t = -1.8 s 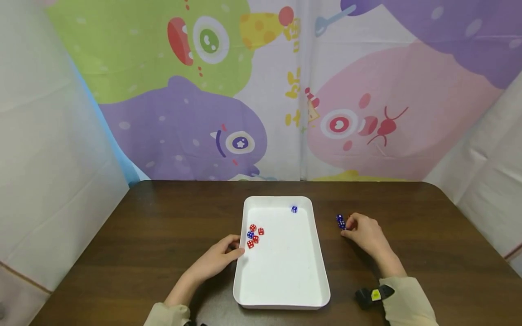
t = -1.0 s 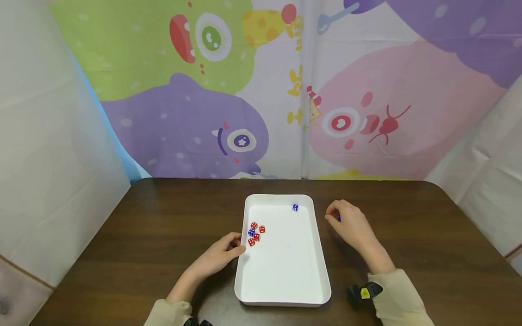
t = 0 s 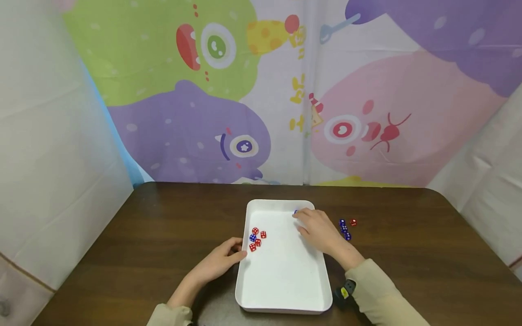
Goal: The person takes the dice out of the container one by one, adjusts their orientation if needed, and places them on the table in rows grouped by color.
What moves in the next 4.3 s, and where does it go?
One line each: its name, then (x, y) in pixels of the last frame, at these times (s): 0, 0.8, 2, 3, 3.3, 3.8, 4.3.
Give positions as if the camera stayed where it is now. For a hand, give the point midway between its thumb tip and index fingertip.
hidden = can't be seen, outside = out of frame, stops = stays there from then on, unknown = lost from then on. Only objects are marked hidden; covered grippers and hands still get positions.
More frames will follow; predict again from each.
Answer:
blue die with white pips: (295, 213) hidden (303, 225) (314, 229) (324, 227) (336, 233) (343, 237)
right hand: (291, 218) (291, 216) (294, 224) (306, 226) (316, 225) (327, 230) (335, 233)

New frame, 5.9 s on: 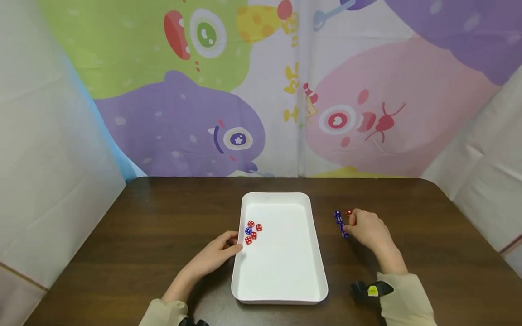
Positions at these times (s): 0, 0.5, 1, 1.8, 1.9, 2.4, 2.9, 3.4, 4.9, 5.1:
red die with white pips: (259, 227) (259, 227) (259, 227) (259, 227) (259, 227) (262, 227) (270, 224) (285, 217) (340, 206) (350, 208)
right hand: (341, 224) (323, 214) (293, 208) (258, 222) (257, 223) (260, 223) (269, 223) (284, 215) (335, 203) (342, 207)

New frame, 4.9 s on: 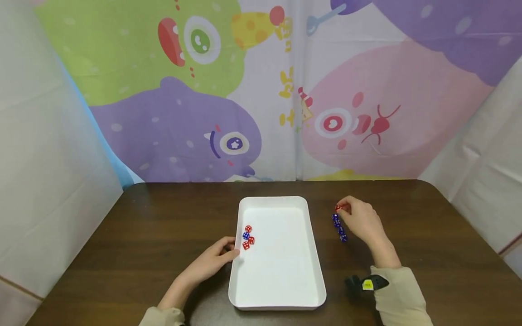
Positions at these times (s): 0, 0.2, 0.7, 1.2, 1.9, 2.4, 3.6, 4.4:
red die with white pips: (337, 208) (347, 211) (351, 219) (348, 221) stops
right hand: (332, 206) (339, 209) (345, 218) (343, 220) (342, 220) (345, 209) (314, 183) (261, 216)

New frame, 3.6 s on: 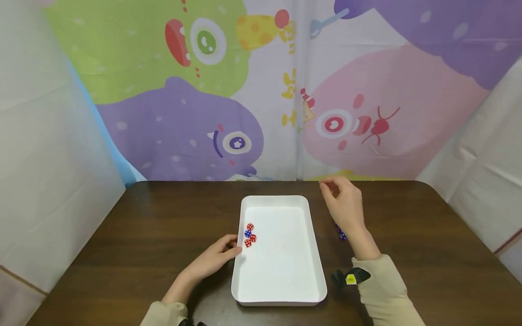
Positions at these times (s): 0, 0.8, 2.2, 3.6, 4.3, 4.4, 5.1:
red die with white pips: (253, 238) (253, 238) (257, 241) (292, 219) (315, 213) (318, 214) (345, 213)
right hand: (316, 182) (263, 214) (256, 238) (288, 217) (310, 212) (313, 211) (337, 211)

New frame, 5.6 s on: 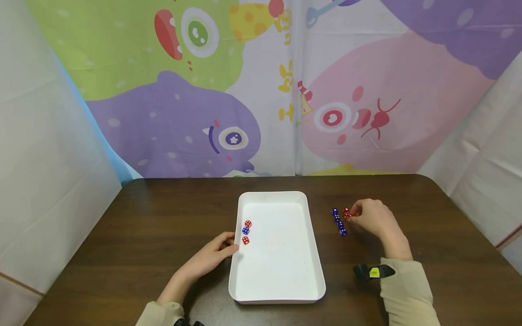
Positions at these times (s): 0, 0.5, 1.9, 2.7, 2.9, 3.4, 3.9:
right hand: (343, 214) (345, 220) (311, 201) (261, 213) (252, 218) (246, 224) (248, 229)

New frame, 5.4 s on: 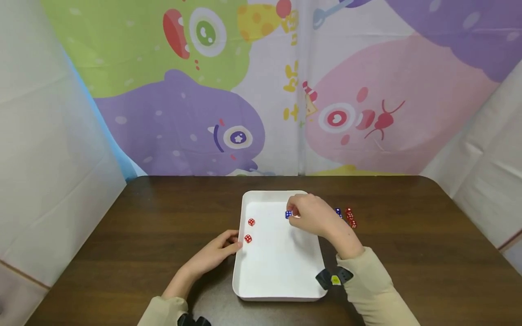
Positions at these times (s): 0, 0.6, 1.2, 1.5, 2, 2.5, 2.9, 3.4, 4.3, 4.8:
blue die with white pips: (289, 215) (318, 216) (340, 222) (346, 232) (349, 238) stops
right hand: (286, 213) (314, 215) (336, 221) (341, 230) (344, 236) (344, 236) (346, 234) (333, 222) (282, 210) (259, 213)

